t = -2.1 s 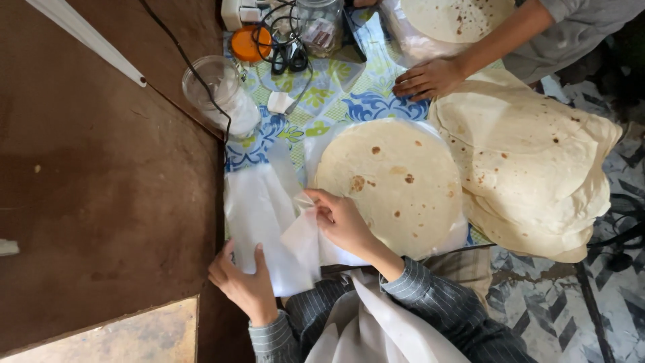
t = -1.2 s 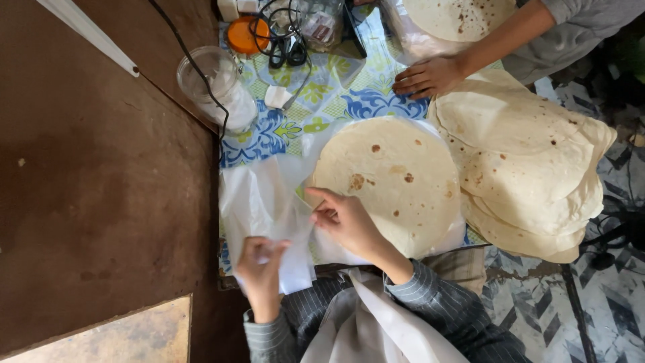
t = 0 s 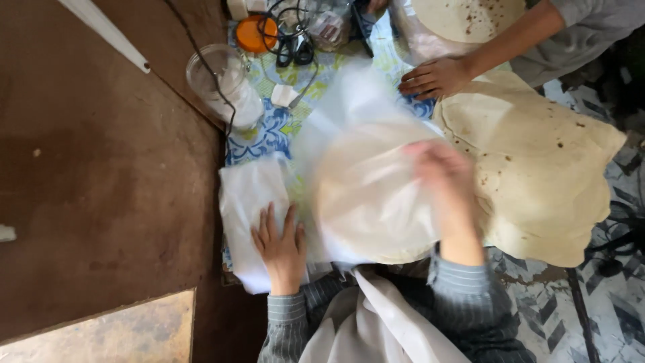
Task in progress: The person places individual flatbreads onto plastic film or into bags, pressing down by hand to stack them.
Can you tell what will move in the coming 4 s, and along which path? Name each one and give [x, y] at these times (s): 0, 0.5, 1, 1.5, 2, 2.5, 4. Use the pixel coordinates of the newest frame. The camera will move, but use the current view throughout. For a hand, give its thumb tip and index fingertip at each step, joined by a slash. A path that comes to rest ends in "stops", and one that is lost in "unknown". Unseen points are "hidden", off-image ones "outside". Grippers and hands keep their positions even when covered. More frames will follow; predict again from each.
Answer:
clear plastic sheet: [363, 166] [337, 217] [386, 156] [387, 180] stops
pale round flatbread: [524, 143] [524, 143] [524, 143] [524, 143] [524, 143] [524, 143] outside
left hand: [298, 226]/[291, 205] [322, 241]/[310, 212] [329, 185]/[330, 195] [331, 203]/[330, 209] [333, 219]/[320, 219] [381, 195]/[366, 162] [391, 195]/[352, 154]
right hand: [418, 159]/[409, 154] [395, 269]/[385, 273] [448, 152]/[440, 154] [448, 191]/[459, 161] [445, 204]/[470, 176] [395, 175]/[405, 145] [625, 137]/[623, 132]

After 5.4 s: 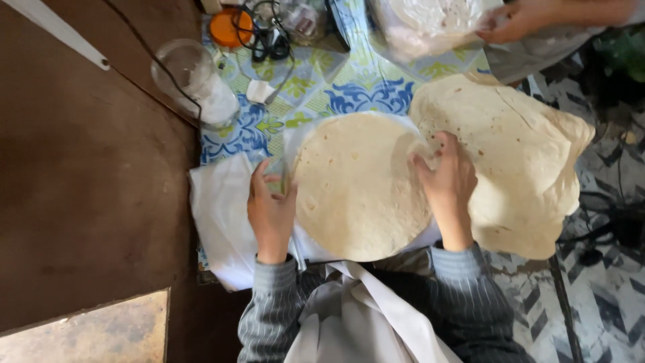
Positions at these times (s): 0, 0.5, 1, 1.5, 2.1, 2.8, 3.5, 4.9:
clear plastic sheet: [230, 220] [231, 223] [290, 199] [346, 247] [339, 186] [353, 190] stops
left hand: [294, 183]/[267, 161] [268, 243]/[233, 234] [328, 251]/[316, 217] [332, 249]/[299, 210] [292, 129]/[239, 103] outside [205, 28]/outside [296, 201]/[293, 201]
right hand: [416, 157]/[436, 139] [384, 175]/[385, 158] [317, 240]/[311, 201] [381, 216]/[360, 216] [390, 171]/[396, 143] [390, 173]/[391, 152] [399, 170]/[395, 152] [418, 167]/[422, 153]

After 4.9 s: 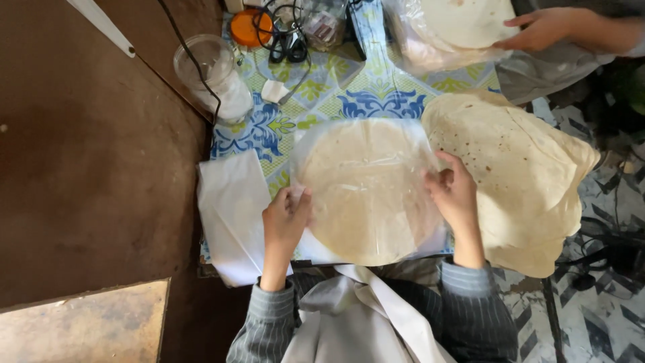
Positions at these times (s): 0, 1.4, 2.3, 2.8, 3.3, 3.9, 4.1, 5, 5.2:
round flatbread with dark brown spots: [504, 169] [504, 169] [504, 169] [504, 169] [504, 169] [504, 169] [504, 169] [504, 169] [503, 155]
left hand: [307, 193]/[304, 194] [306, 168]/[299, 173] [348, 185]/[341, 172] [346, 182]/[339, 170] [343, 182]/[336, 169] [356, 190]/[326, 150] [357, 188]/[316, 148] [310, 202]/[299, 194] [312, 206]/[298, 192]
right hand: [427, 172]/[433, 159] [433, 163]/[441, 147] [381, 10]/outside unknown

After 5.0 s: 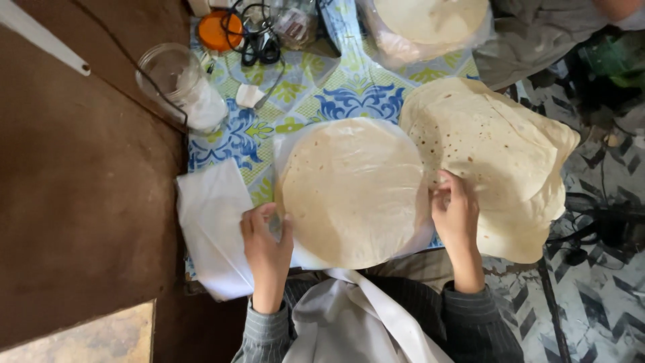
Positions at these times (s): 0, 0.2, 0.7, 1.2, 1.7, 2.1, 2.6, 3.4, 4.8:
round flatbread with dark brown spots: [482, 153] [480, 153] [489, 171] [448, 227] [350, 185] [354, 194] [346, 194] stops
clear plastic sheet: [217, 229] [217, 229] [217, 229] [217, 229] [217, 229] [217, 229] [217, 229] [244, 207] [225, 223]
left hand: [289, 217]/[277, 211] [290, 223]/[274, 210] [273, 230]/[263, 219] [356, 263]/[333, 203] [300, 214]/[298, 216] [298, 214]/[293, 218] [245, 245]/[202, 245] [266, 239]/[242, 239] [292, 248]/[274, 234]
right hand: [435, 193]/[439, 171] [433, 187]/[431, 166] [490, 155]/[486, 145] [597, 194]/[572, 178] [411, 183]/[408, 167] [405, 200]/[418, 174] [398, 197]/[434, 145] [275, 238]/[271, 219] [268, 229]/[268, 226]

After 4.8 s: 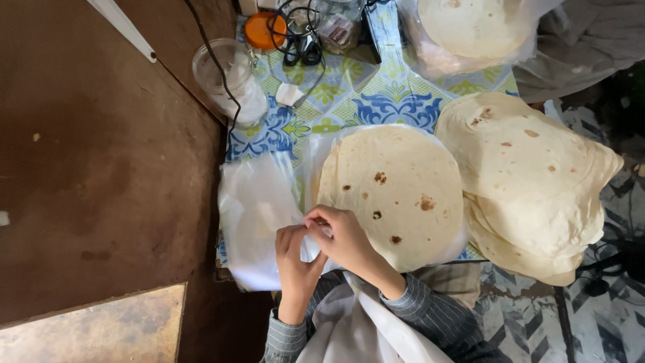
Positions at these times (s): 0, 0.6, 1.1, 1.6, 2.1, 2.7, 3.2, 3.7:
clear plastic sheet: [264, 214] [267, 212] [278, 213] [399, 199] [426, 202] [387, 183] [385, 194] [385, 192]
left hand: [328, 245]/[312, 229] [326, 243]/[305, 221] [305, 237]/[303, 228] [280, 240]/[276, 220] [366, 234]/[329, 189] [333, 183]/[323, 193] [331, 223]/[326, 231] [375, 204]/[368, 175]
right hand: [308, 224]/[308, 221] [310, 227]/[306, 201] [310, 222]/[301, 200] [463, 184]/[455, 155] [475, 266]/[481, 230] [453, 186]/[463, 163] [447, 218]/[457, 191] [394, 202]/[398, 173]

